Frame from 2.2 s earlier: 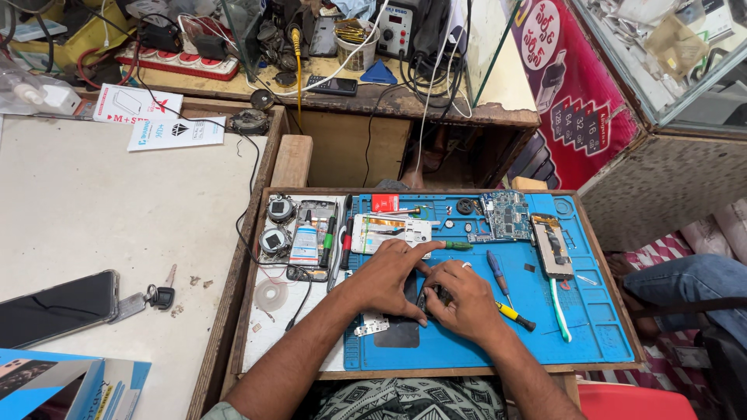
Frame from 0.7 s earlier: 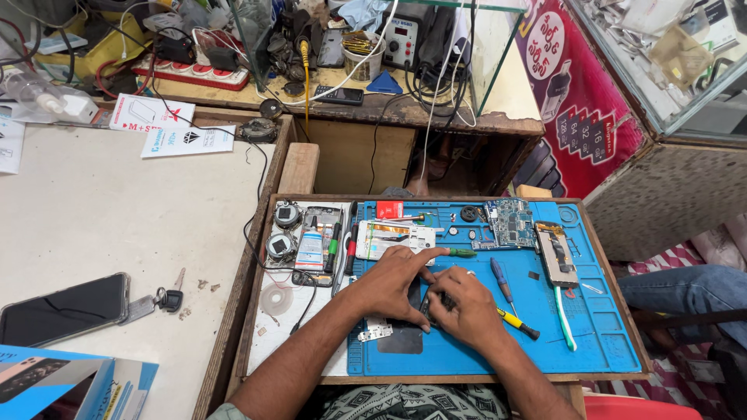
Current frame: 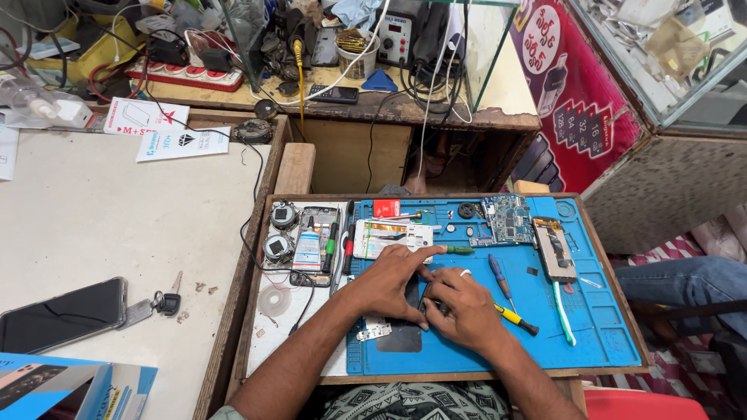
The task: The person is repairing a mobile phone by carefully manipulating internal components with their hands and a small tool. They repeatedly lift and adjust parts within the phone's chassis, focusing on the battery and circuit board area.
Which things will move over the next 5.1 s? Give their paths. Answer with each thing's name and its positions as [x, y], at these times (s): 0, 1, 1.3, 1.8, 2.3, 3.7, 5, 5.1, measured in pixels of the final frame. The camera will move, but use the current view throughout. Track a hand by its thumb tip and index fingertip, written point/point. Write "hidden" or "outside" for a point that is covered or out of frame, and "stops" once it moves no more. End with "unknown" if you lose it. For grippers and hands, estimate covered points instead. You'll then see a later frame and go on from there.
opened black phone chassis with yellow tape: [431, 307] [429, 308] [432, 308] [431, 309] [432, 308] [433, 310] [448, 314] [450, 313]
left hand: [422, 329]/[445, 249] [417, 321]/[446, 251] [421, 331]/[445, 248] [421, 331]/[445, 249] [421, 333]/[446, 249] [421, 335]/[446, 250] [425, 340]/[442, 285] [430, 348]/[441, 285]
right hand: [427, 305]/[431, 299] [425, 311]/[428, 304] [429, 296]/[431, 287] [431, 294]/[435, 288] [431, 291]/[433, 284] [429, 293]/[435, 286] [460, 286]/[465, 282] [463, 284]/[468, 280]

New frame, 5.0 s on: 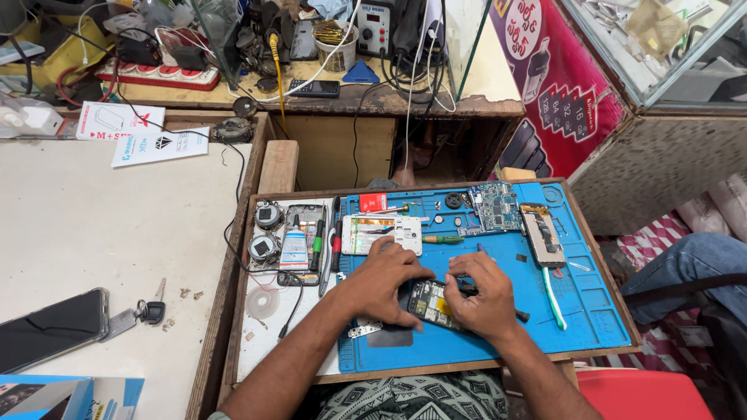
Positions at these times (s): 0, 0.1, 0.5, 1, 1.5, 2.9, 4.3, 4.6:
opened black phone chassis with yellow tape: [438, 306] [440, 304] [446, 309] [431, 271] [386, 215] [381, 223] [442, 307] [442, 308]
left hand: [416, 333]/[431, 277] [421, 341]/[429, 277] [428, 335]/[432, 280] [424, 287]/[416, 250] [355, 212]/[384, 232] [362, 234]/[389, 210] [437, 289]/[444, 268] [433, 296]/[442, 261]
right hand: [448, 278]/[453, 273] [451, 275]/[455, 271] [465, 269]/[469, 264] [522, 248]/[522, 247] [443, 301]/[443, 303] [426, 307]/[427, 303] [465, 275]/[461, 277] [463, 278]/[460, 279]

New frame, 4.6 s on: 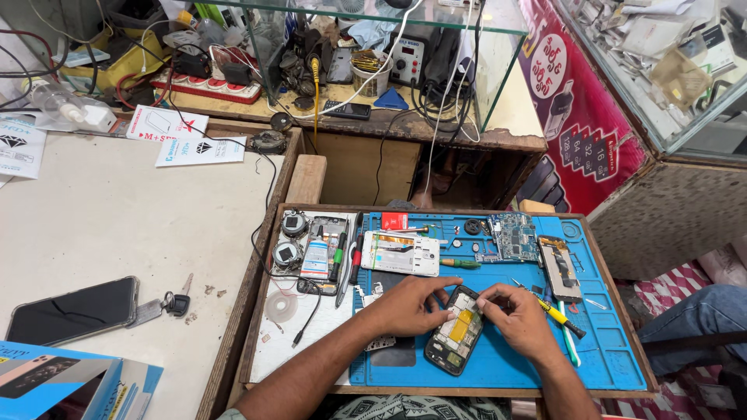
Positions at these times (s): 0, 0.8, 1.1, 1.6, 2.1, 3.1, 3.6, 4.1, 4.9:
opened black phone chassis with yellow tape: [456, 330] [449, 336] [449, 337] [449, 336] [450, 331] [457, 337] [449, 348] [449, 346] [454, 342]
left hand: [450, 315]/[460, 283] [450, 310]/[449, 301] [450, 309]/[449, 301] [450, 305]/[450, 300] [437, 273]/[433, 272] [427, 376]/[457, 265] [428, 385]/[449, 262] [427, 382]/[446, 262] [431, 378]/[449, 260]
right hand: [479, 302]/[476, 303] [462, 307]/[459, 297] [462, 306]/[458, 296] [463, 305]/[462, 300] [467, 302]/[467, 297] [462, 300]/[467, 292] [455, 315]/[459, 308] [449, 322]/[454, 315] [455, 313]/[463, 307]

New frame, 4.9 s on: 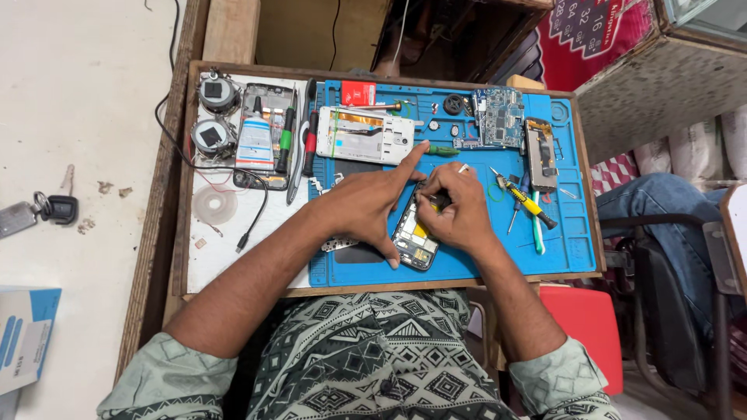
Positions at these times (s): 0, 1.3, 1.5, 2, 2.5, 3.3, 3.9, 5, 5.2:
opened black phone chassis with yellow tape: [418, 231] [419, 230] [413, 229] [414, 229] [421, 226] [413, 223] [400, 221] stops
left hand: [391, 267]/[420, 136] [390, 269]/[417, 140] [387, 268]/[418, 136] [388, 272]/[427, 140] [394, 267]/[422, 137] [410, 205]/[395, 197] [386, 196]/[389, 191] [399, 202]/[386, 192] [401, 197]/[392, 191]
right hand: [420, 199]/[430, 193] [423, 190]/[432, 187] [412, 214]/[421, 211] [410, 217]/[420, 213] [445, 182]/[455, 180] [442, 180]/[447, 169] [438, 183]/[441, 172] stops

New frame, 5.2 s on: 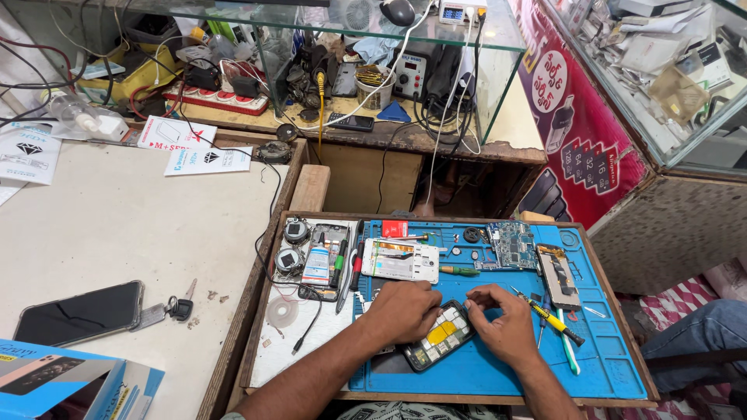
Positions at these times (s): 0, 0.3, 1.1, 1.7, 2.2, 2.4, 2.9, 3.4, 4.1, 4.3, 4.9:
opened black phone chassis with yellow tape: [439, 336] [439, 337] [441, 350] stops
left hand: [439, 314]/[432, 309] [435, 317]/[435, 309] [437, 322]/[433, 317] [438, 324]/[431, 318] [428, 328]/[450, 298] [433, 328]/[453, 307] stops

